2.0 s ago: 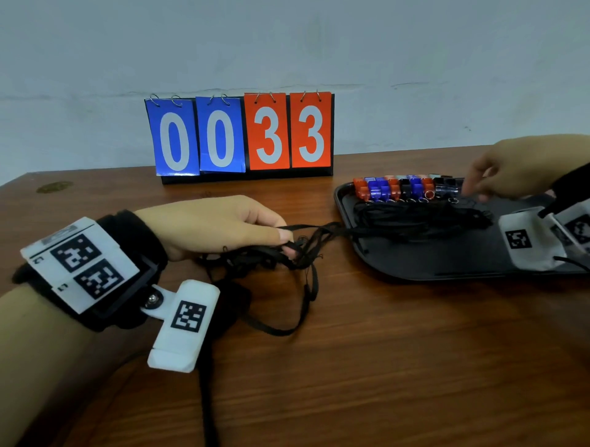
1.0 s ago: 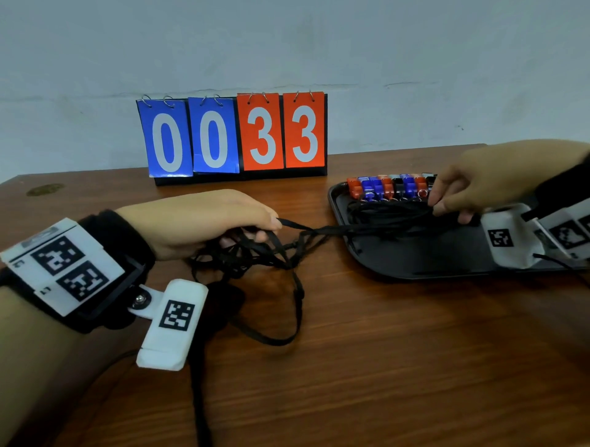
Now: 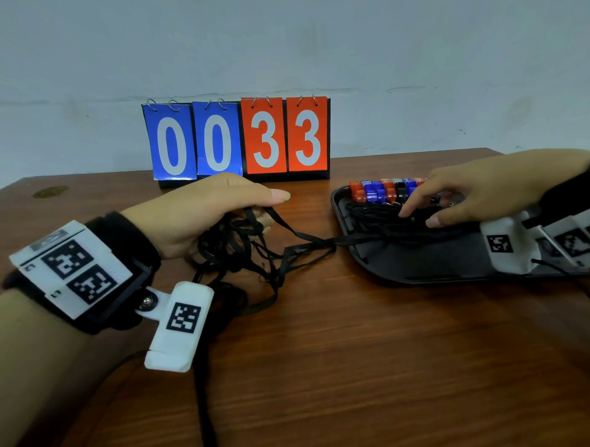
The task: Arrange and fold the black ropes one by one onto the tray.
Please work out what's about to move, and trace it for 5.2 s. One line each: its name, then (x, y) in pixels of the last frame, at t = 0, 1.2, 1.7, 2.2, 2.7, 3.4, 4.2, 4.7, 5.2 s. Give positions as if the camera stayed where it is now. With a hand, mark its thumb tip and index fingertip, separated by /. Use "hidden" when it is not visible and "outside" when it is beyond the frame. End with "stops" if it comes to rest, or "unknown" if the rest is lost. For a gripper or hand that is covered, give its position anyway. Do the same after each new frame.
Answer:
black rope: (318, 241) (274, 210) (275, 232) (281, 222) (287, 212) (295, 171) (334, 176) (309, 159) (311, 192)
black rope: hidden (173, 234) (179, 240) (197, 246) (216, 253) stops
left hand: (295, 197)/(254, 221) (212, 142)/(165, 163) (232, 149)/(181, 168) unknown
right hand: (423, 226)/(395, 218) (449, 176)/(482, 195) (438, 188)/(458, 201) (380, 208)/(342, 214) (354, 252)/(323, 241) (357, 199)/(335, 200) (380, 133)/(353, 133) (393, 149)/(370, 165) (383, 166)/(390, 194)

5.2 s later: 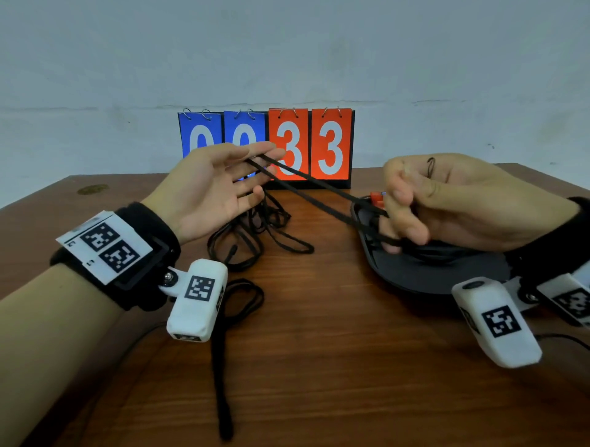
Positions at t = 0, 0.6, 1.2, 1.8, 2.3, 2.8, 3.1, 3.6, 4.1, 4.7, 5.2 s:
black rope: (327, 201) (347, 256) (386, 257) (385, 230) (399, 218) (396, 223) (388, 229) (381, 232) (367, 222) (310, 189) (300, 188)
left hand: (248, 152)/(272, 149) (286, 158)/(338, 157) (332, 207)/(376, 195) (287, 169)/(310, 163) (272, 174)/(283, 155) (272, 185)/(290, 183) (287, 207)/(311, 212) (306, 190)/(342, 199) (302, 178)/(330, 185) (241, 146)/(246, 148) (205, 154)/(210, 151)
right hand: (398, 179)/(404, 206) (378, 200)/(340, 197) (366, 215)/(369, 249) (374, 185)/(405, 214) (376, 182)/(430, 203) (393, 159)/(429, 199) (390, 164)/(390, 208) (384, 184)/(376, 222) (380, 191)/(355, 224) (384, 187)/(358, 228) (391, 173)/(352, 206)

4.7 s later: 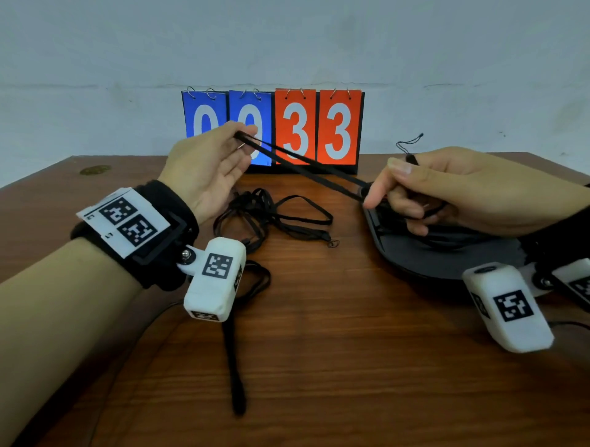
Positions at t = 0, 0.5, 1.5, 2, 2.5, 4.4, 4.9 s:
black rope: (318, 170) (307, 170) (353, 203) (337, 265) (328, 290) (409, 184) (454, 215)
left hand: (247, 124)/(252, 127) (210, 133)/(215, 131) (271, 141)/(291, 131) (320, 170)/(356, 148) (328, 186)/(366, 160) unknown
right hand: (397, 167)/(368, 210) (405, 153)/(362, 187) (415, 127)/(376, 134) (398, 158)/(377, 172) (382, 189)/(356, 182) (466, 163)/(477, 167) (503, 209)/(514, 219)

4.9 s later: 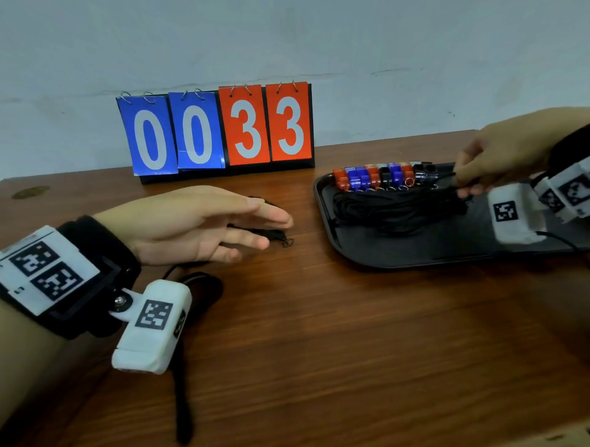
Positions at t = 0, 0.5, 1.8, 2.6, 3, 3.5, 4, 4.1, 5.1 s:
black rope: (271, 216) (271, 216) (271, 216) (269, 249) (258, 185) (250, 161) (237, 173) (222, 158) (252, 166)
black rope: (272, 235) (272, 235) (272, 235) (272, 235) (237, 258) (272, 253) (270, 264) (259, 267) (263, 266)
right hand: (453, 187)/(464, 195) (434, 171)/(450, 177) (266, 198)/(256, 199) (266, 203)/(249, 210) (279, 171)/(253, 191) (291, 134)/(267, 134) (284, 151)/(262, 142) (275, 168)/(260, 167) (311, 135)/(298, 130)

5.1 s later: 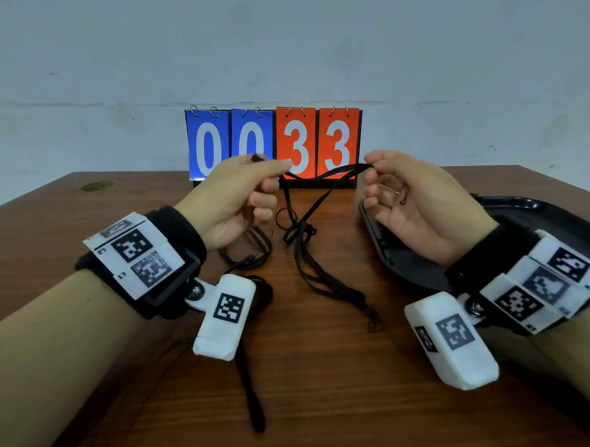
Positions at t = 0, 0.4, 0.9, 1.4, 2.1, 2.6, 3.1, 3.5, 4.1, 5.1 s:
black rope: (318, 184) (320, 209) (331, 218) (324, 216) (305, 161) (308, 170) (305, 208) (304, 231) (315, 252) (315, 173)
left hand: (291, 162)/(278, 166) (302, 163)/(321, 158) (333, 200)/(353, 212) (332, 198)/(339, 221) (270, 132)/(261, 155) (249, 120)/(238, 146) (264, 132)/(251, 147) (287, 154)/(328, 139) (299, 170)/(336, 155) (259, 134)/(267, 130)
right hand: (375, 161)/(363, 155) (363, 161)/(345, 155) (352, 180)/(328, 178) (348, 191)/(331, 193) (379, 162)/(378, 168) (360, 177)/(355, 186) (360, 172)/(345, 179) (347, 181)/(342, 192) (334, 213)/(335, 232) (380, 164)/(366, 178)

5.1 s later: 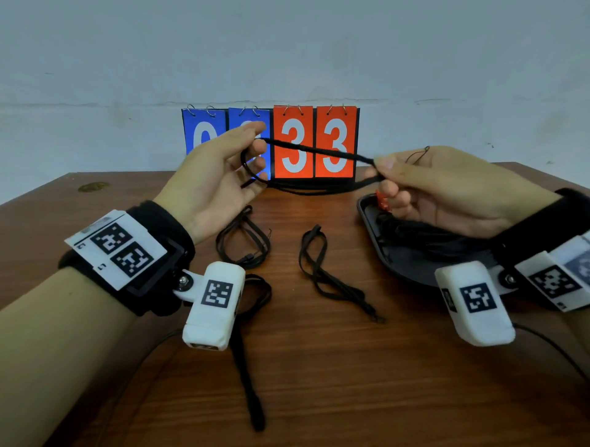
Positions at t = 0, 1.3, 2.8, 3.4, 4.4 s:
black rope: (313, 170) (431, 175) (435, 228) hidden hidden
black rope: (327, 277) (327, 277) (327, 277) (327, 277) (313, 282)
left hand: (257, 132)/(265, 129) (305, 182)/(326, 183) (308, 191)/(326, 196) (309, 225)/(320, 241) (331, 232)/(318, 245)
right hand: (378, 161)/(364, 175) (454, 114)/(454, 121) (482, 136)/(485, 135) (367, 189)/(355, 200) (356, 226)/(339, 251)

